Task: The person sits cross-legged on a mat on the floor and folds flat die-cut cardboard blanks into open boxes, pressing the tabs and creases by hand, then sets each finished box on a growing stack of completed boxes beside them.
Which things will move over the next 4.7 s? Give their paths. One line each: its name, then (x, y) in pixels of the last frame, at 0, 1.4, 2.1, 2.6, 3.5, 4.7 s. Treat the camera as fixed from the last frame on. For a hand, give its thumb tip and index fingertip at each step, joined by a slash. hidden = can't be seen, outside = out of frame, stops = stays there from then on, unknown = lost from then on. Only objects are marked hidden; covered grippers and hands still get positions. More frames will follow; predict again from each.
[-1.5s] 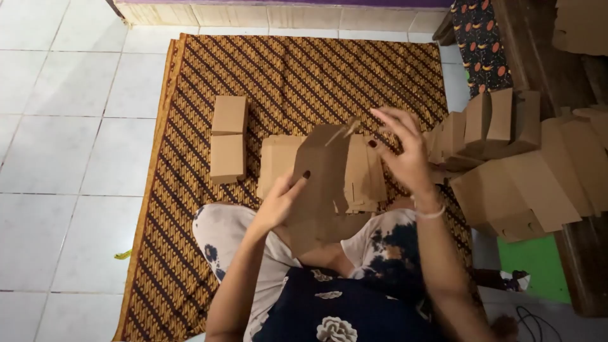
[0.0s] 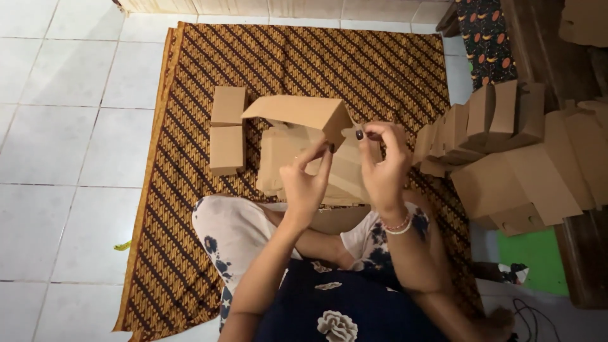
brown die-cut cardboard box blank: (309, 128) (304, 139) (303, 143) stops
left hand: (330, 151)/(326, 136) (336, 157)/(332, 139) (332, 156)/(330, 142) (337, 156)/(332, 147) (331, 154)/(326, 145) (329, 158)/(331, 142)
right hand: (362, 131)/(362, 133) (346, 138)/(346, 138) (342, 140)/(345, 140) (344, 145)/(350, 145) (344, 150)/(345, 149) (338, 150)/(341, 144)

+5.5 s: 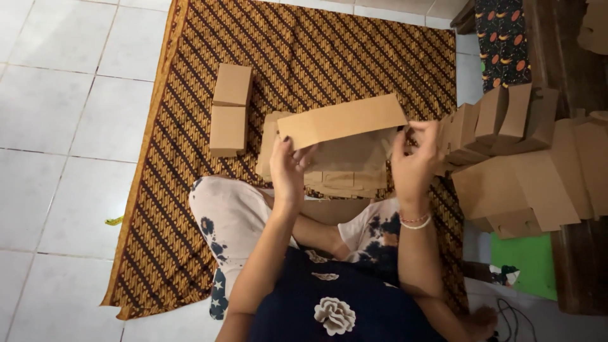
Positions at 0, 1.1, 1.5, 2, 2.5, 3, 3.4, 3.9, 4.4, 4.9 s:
brown die-cut cardboard box blank: (342, 135) (325, 132) (316, 138) (280, 133) (289, 125) (281, 128) (270, 130) (261, 137) (263, 133) (266, 138)
left hand: (283, 139)/(286, 128) (350, 181)/(344, 162) (329, 154)/(332, 150) (314, 140)/(315, 137) (322, 137)/(317, 137) (314, 138)/(310, 131) (313, 140)/(310, 133) (320, 142)/(315, 131) stops
right hand: (406, 129)/(413, 123) (332, 143)/(337, 143) (335, 116)/(333, 122) (330, 119)/(332, 117) (337, 114)/(338, 114) (330, 115)/(326, 112) (326, 119)/(331, 119) (329, 116)/(329, 116) (325, 124)/(327, 127) (329, 129)/(329, 131)

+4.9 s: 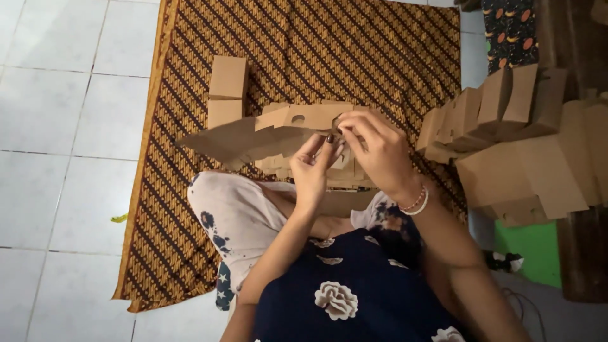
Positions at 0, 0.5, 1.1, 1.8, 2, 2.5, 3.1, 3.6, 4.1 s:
brown die-cut cardboard box blank: (280, 136) (308, 126) (298, 128) (315, 157) (318, 154) (318, 151) (304, 156) stops
left hand: (331, 139)/(326, 126) (329, 144)/(332, 140) (341, 162)/(335, 158) (293, 138)/(314, 140) (280, 130)/(308, 142) (305, 139)/(303, 133) (303, 168)/(313, 152) (317, 161)/(322, 142) (324, 154)/(328, 144)
right hand: (343, 125)/(342, 127) (337, 151)/(342, 143) (316, 145)/(323, 131) (336, 132)/(341, 128) (337, 134)/(343, 132) (347, 124)/(355, 126) (330, 124)/(337, 131) stops

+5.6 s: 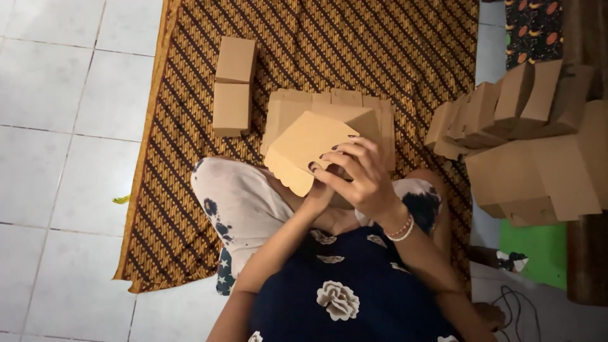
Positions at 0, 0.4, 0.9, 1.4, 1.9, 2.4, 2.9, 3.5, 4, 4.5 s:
brown die-cut cardboard box blank: (321, 147) (329, 155) (348, 166) (337, 143) (350, 151) (346, 128) (343, 129) (348, 120) (340, 118) (358, 124)
left hand: (335, 166)/(338, 167) (354, 160)/(351, 152) (340, 136)/(346, 147) (342, 142)/(341, 147) (342, 132)/(340, 125) (347, 126)/(350, 113) (350, 127)/(351, 111) (355, 117)/(357, 101) (372, 118)/(372, 95) (352, 111)/(357, 106)
right hand: (318, 172)/(316, 169) (353, 137)/(353, 138) (363, 144)/(365, 145) (364, 141)/(365, 140) (378, 122)/(380, 123) (377, 115)/(380, 114) (371, 113)/(374, 112) (372, 113)/(373, 110) (376, 109)/(378, 103) (410, 105)/(411, 104)

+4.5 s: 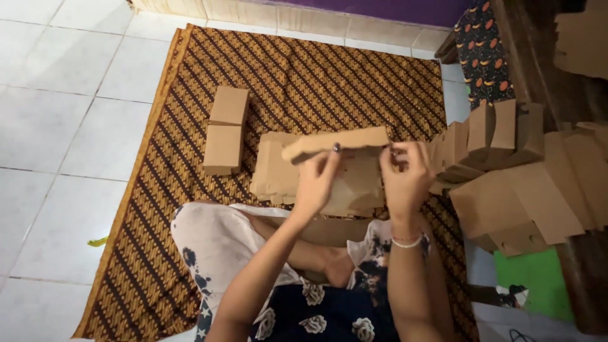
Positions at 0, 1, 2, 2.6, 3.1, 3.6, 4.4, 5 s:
brown die-cut cardboard box blank: (344, 166) (308, 163) (312, 178) (304, 171) (303, 172) stops
left hand: (337, 154)/(342, 149) (334, 161)/(330, 170) (355, 169)/(357, 172) (340, 162)/(345, 158) (336, 160)/(340, 158) (337, 162)/(338, 161) (333, 163)/(335, 157) (329, 156)/(330, 171)
right hand: (392, 148)/(392, 147) (384, 168)/(383, 146) (357, 142)/(357, 141) (351, 151)/(354, 151) (347, 150)/(349, 149) (346, 149)/(347, 151) (345, 150)/(348, 149) (346, 159)/(336, 149)

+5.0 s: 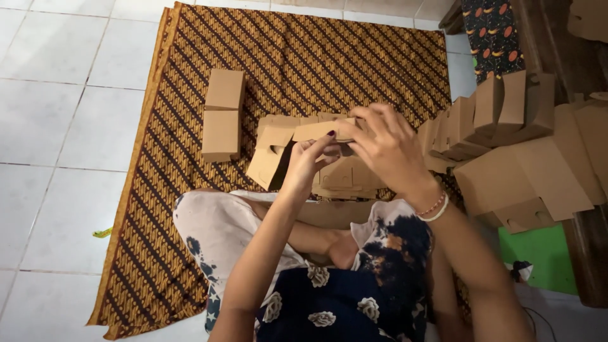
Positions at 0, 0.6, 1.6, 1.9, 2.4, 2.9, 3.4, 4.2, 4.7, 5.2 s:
brown die-cut cardboard box blank: (302, 150) (317, 149) (313, 149) (316, 154) (316, 157) (316, 155) (318, 160) (325, 162) stops
left hand: (333, 134)/(335, 150) (311, 141)/(324, 140) (315, 149)/(314, 153) (314, 154)/(311, 147) (298, 141)/(300, 150) (318, 144)/(307, 138) (330, 154)/(319, 142) (339, 168)/(326, 160) (329, 163)/(331, 157) (330, 158)/(333, 154)
right hand: (351, 136)/(341, 126) (366, 131)/(354, 119) (343, 162)/(347, 121) (353, 147)/(339, 131) (354, 149)/(337, 145) (339, 154)/(332, 148) (336, 146)/(338, 145) (342, 140)/(342, 144) stops

